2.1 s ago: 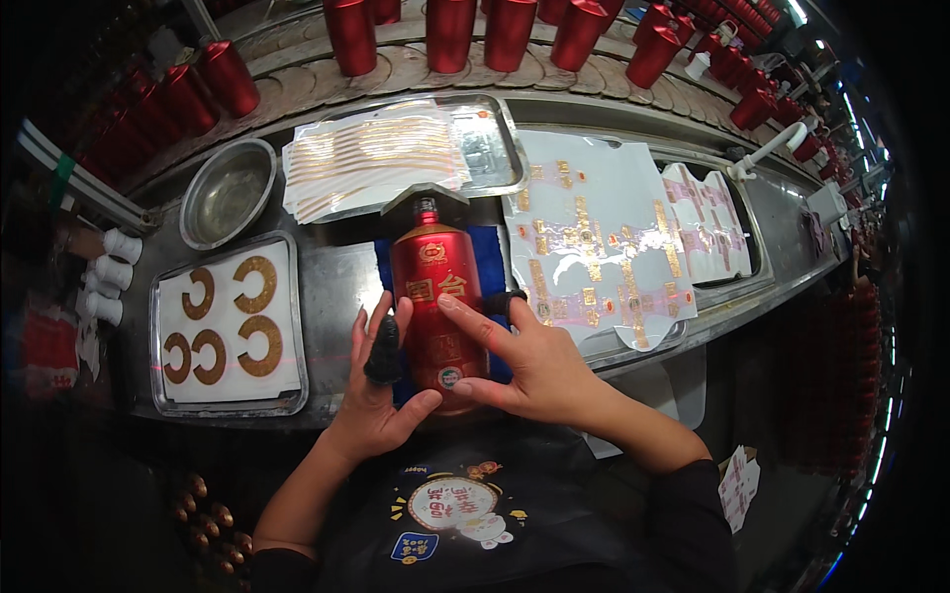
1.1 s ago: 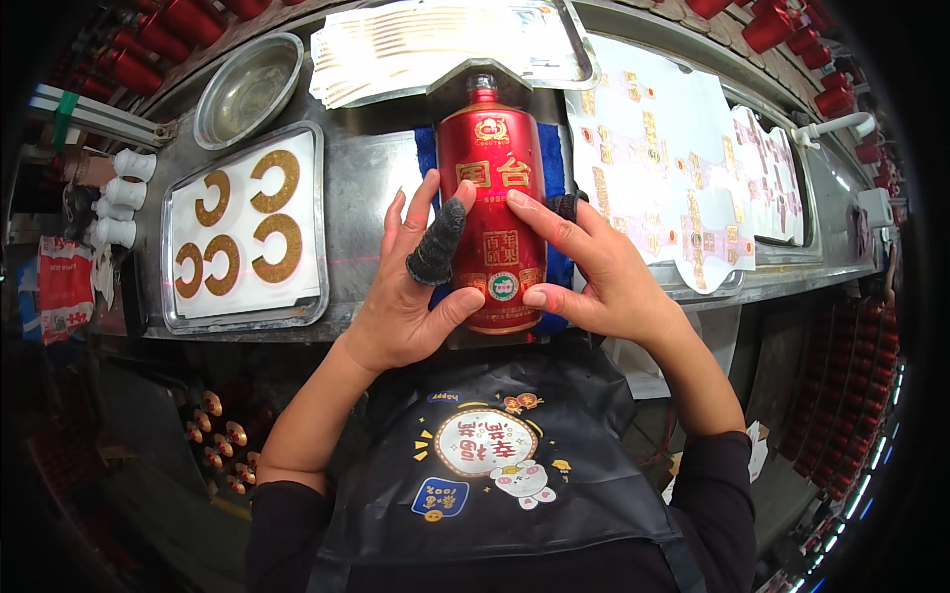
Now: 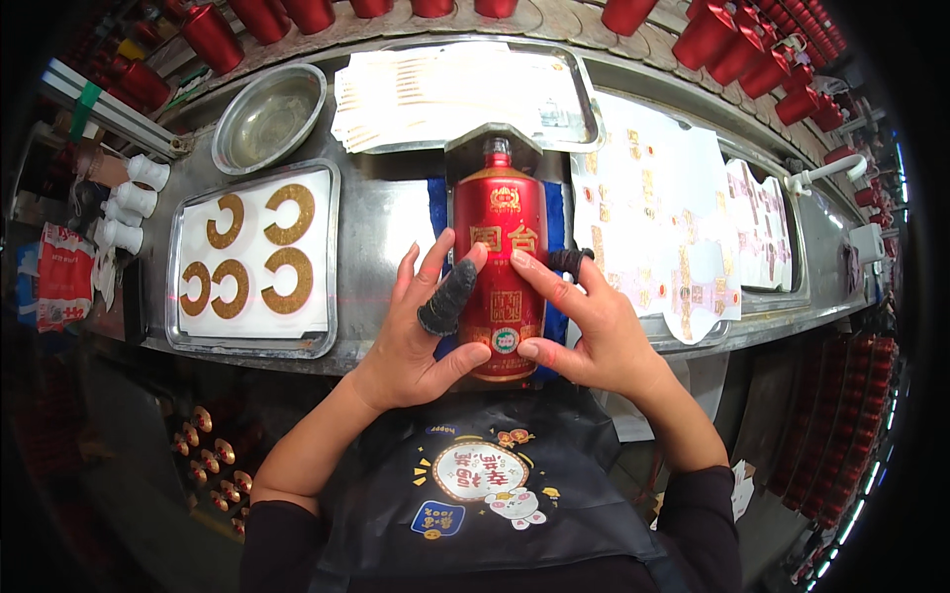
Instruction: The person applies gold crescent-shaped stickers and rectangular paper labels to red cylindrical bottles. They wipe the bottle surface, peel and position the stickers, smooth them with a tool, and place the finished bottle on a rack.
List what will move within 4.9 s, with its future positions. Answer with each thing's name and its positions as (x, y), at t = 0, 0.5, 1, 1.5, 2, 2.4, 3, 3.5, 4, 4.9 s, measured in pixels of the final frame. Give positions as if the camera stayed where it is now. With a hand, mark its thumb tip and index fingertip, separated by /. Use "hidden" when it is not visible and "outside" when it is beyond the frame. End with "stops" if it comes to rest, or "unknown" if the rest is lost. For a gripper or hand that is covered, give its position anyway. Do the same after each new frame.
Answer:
dark blue scraper: (563, 261) (561, 255) (559, 256) (641, 262) (521, 201) (497, 160) (572, 177) (501, 397) (518, 204) (542, 339)
right hand: (522, 356)/(520, 255) (521, 350)/(519, 253) (520, 349)/(519, 251) (654, 212)/(630, 197) (526, 192)/(512, 164) (493, 170)/(481, 123) (562, 184)/(570, 153) (511, 403)/(505, 400) (516, 227)/(523, 208) (537, 331)/(556, 316)

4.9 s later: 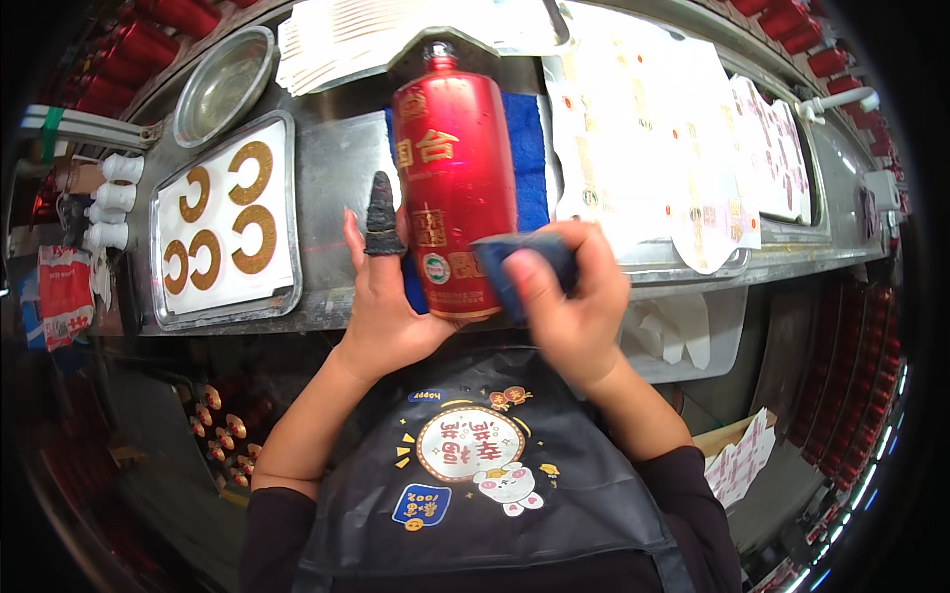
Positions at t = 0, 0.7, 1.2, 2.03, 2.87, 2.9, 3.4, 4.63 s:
red bottle with gold labels: (453, 185) (473, 183) (474, 178) (479, 179) (465, 188) (462, 186) (462, 191) (468, 192)
dark blue scraper: (520, 267) (541, 257) (466, 328) (469, 328) (491, 347) (500, 324) (501, 103) (583, 197)
left hand: (492, 316)/(420, 201) (491, 299)/(417, 186) (494, 289)/(429, 199) (497, 282)/(428, 186) (493, 317)/(404, 198) (492, 316)/(400, 198) (482, 324)/(412, 211) (484, 310)/(443, 208)
right hand: (512, 257)/(535, 239) (546, 238)/(569, 233) (489, 324)/(475, 308) (519, 319)/(489, 311) (512, 324)/(502, 312) (499, 323)/(492, 309) (503, 195)/(499, 187) (551, 199)/(568, 195)

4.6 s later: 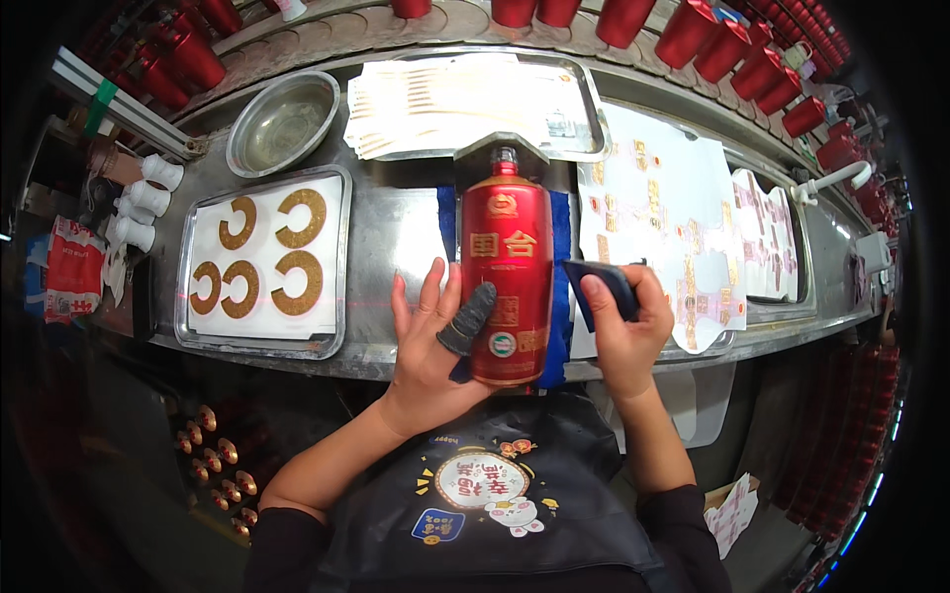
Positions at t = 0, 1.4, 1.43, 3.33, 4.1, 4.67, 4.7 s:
red bottle with gold labels: (506, 274) (284, 429) (262, 437) hidden hidden hidden hidden
dark blue scraper: (600, 289) (390, 363) (386, 359) (612, 305) (600, 258) (623, 24) (624, 26)
plain red bottle: hidden hidden hidden outside (348, 20) outside outside
plain red bottle: hidden hidden hidden outside outside (605, 15) (607, 15)
left hand: (506, 373)/(488, 287) (232, 380)/(234, 372) (220, 408)/(220, 401) outside outside outside outside
right hand: (575, 288)/(588, 287) (441, 418)/(369, 367) (432, 412)/(358, 364) (590, 310)/(598, 262) (578, 250)/(585, 202) outside outside

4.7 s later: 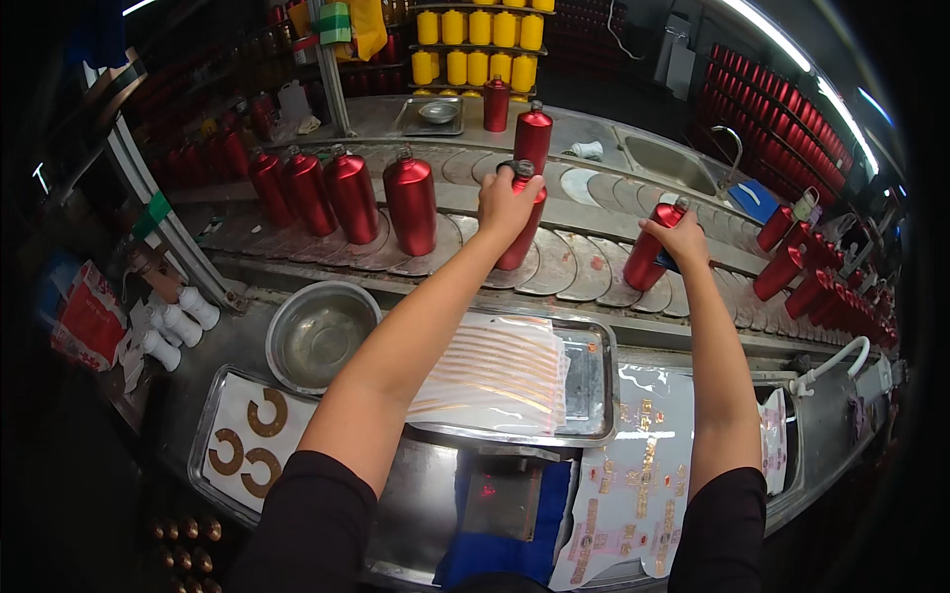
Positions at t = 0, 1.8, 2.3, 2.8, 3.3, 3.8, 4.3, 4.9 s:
dark blue scraper: (667, 261) (716, 456) (706, 478) (705, 494) (704, 512) (712, 527) (698, 529) hidden
plain red bottle: hidden (400, 194) (412, 201) (426, 209) stops
plain red bottle: hidden (202, 208) (202, 208) (202, 208) (247, 203) (292, 199) (333, 197) (390, 197)
plain red bottle: hidden hidden (176, 217) (176, 217) (176, 217) (176, 217) (176, 217) (279, 208)
left hand: (537, 182)/(512, 181) (429, 140)/(404, 147) (477, 149)/(455, 152) (363, 167)/(340, 173) (268, 176)/(249, 188) (303, 153)/(289, 161) (342, 152)/(323, 158) (324, 156)/(310, 165)
right hand: (645, 224)/(685, 213) (727, 413)/(747, 381) (719, 436)/(734, 412) (717, 451)/(730, 426) (712, 469)/(725, 461) (722, 480)/(739, 465) (705, 488)/(725, 471) (701, 489)/(718, 473)

